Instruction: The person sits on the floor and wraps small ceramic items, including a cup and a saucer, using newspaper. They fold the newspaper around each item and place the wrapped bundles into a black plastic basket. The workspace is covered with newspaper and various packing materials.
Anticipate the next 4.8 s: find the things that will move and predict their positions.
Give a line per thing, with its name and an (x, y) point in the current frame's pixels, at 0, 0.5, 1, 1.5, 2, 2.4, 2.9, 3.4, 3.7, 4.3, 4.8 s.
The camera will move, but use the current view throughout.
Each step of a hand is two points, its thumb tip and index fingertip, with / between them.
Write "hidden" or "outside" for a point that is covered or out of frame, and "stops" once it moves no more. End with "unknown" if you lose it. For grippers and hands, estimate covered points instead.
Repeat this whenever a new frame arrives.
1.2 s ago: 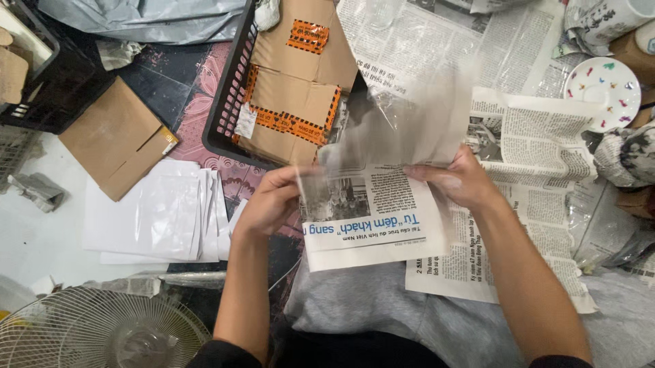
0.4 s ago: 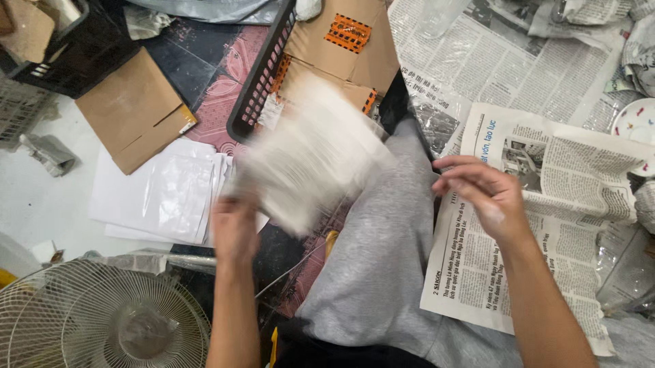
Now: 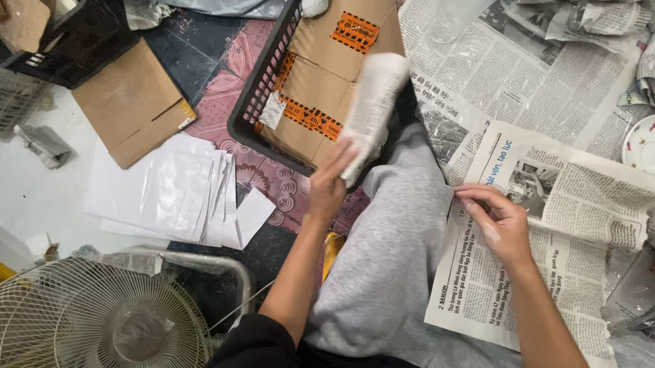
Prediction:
folded newspaper piece: (370, 112) (384, 112) (384, 120) (356, 125) (335, 129) (349, 127) (360, 131) hidden hidden hidden hidden
newspaper sheet with blue headline: (548, 240) (548, 240) (548, 240) (548, 240) (548, 240) (548, 240) (548, 240) (527, 260) (531, 244) (517, 211) (520, 209)
flattened cardboard with orange tape: (325, 77) (325, 77) (325, 77) (325, 63) (325, 72) (327, 74) (327, 82) (338, 89) stops
left hand: (340, 169)/(354, 149) (363, 163)/(368, 148) (376, 183)/(359, 151) (311, 157)/(317, 136) (322, 163)/(318, 159) (339, 169)/(335, 162) (376, 150)/(369, 144) (429, 158)/(424, 132) (455, 206)/(450, 183) (445, 156)/(446, 152) (462, 193)/(455, 141)
right hand: (467, 204)/(460, 194) (465, 204)/(458, 197) (462, 206)/(454, 198) (462, 207)/(454, 200) (452, 214)/(447, 204) (449, 213)/(443, 204) (446, 230)/(442, 216) (453, 231)/(499, 192) (471, 207)/(511, 173) (493, 210)/(519, 192) (565, 163)/(614, 144)

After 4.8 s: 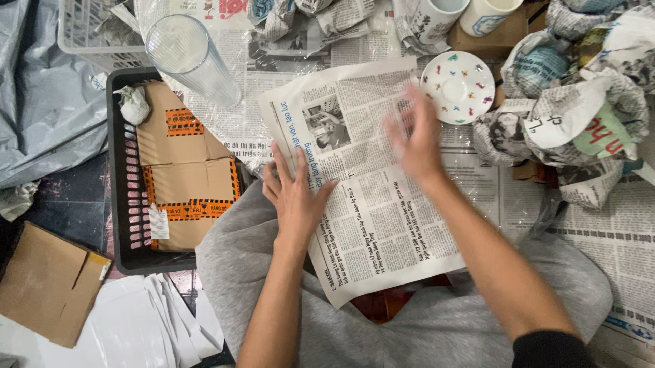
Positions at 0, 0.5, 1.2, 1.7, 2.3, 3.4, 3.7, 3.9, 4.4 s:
newspaper sheet with blue headline: (366, 179) (362, 173) (362, 173) (362, 173) (362, 171) (366, 181) (364, 175) (374, 185) (378, 196)
white ceramic cup with dark print: (437, 16) (436, 24) (405, 141) (372, 214) (375, 212) (361, 215) (365, 192) (371, 175) (378, 174)
left hand: (336, 186)/(300, 149) (334, 185)/(307, 149) (334, 176)/(300, 138) (330, 170)/(294, 137) (331, 219)/(309, 196) (325, 226)/(326, 210) (329, 228)/(323, 210) (328, 246)/(330, 232) (340, 248)/(344, 238)
right hand: (385, 118)/(407, 82) (428, 21)/(448, 11) (393, 165)/(409, 156) (375, 236)/(364, 204) (381, 231)/(361, 195) (361, 243)/(350, 189) (355, 218)/(366, 163) (354, 200)/(375, 148) (362, 198)/(385, 146)

